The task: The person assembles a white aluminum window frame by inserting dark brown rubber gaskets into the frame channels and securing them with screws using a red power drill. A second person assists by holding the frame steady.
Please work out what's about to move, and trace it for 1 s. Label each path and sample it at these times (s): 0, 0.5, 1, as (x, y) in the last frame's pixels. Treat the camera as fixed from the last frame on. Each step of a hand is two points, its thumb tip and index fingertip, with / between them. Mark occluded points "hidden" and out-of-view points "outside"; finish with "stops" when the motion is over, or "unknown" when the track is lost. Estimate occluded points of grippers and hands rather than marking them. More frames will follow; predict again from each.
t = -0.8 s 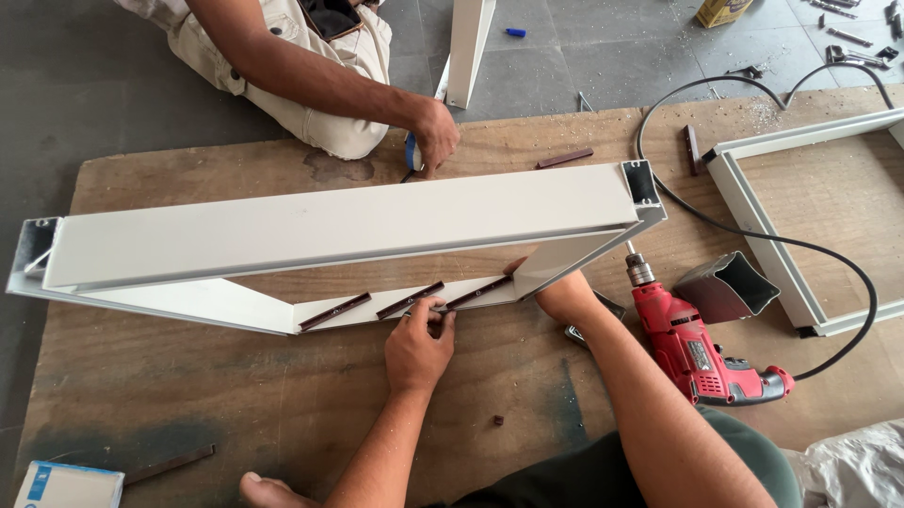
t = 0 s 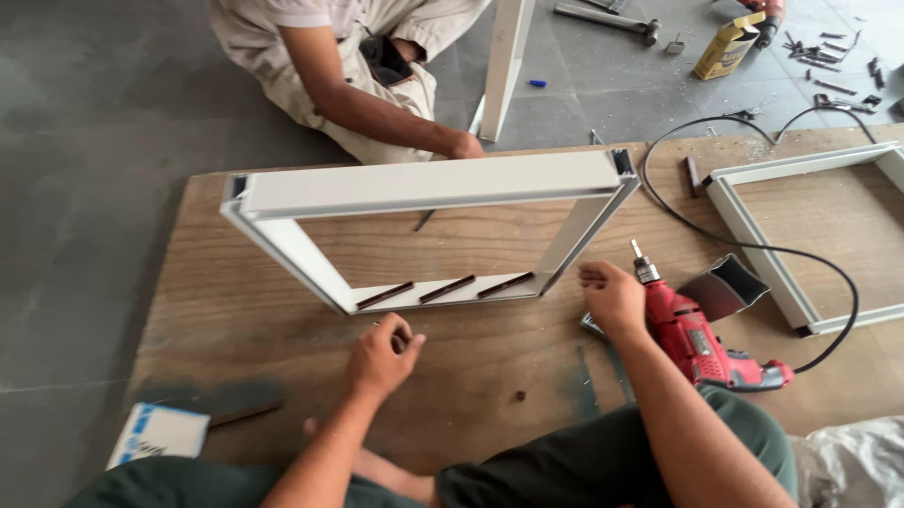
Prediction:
left hand: (423, 338)/(406, 337) (257, 372)/(244, 364) (42, 468)/(5, 467)
right hand: (595, 284)/(584, 267) (508, 404)/(506, 397) (323, 366)/(320, 365)

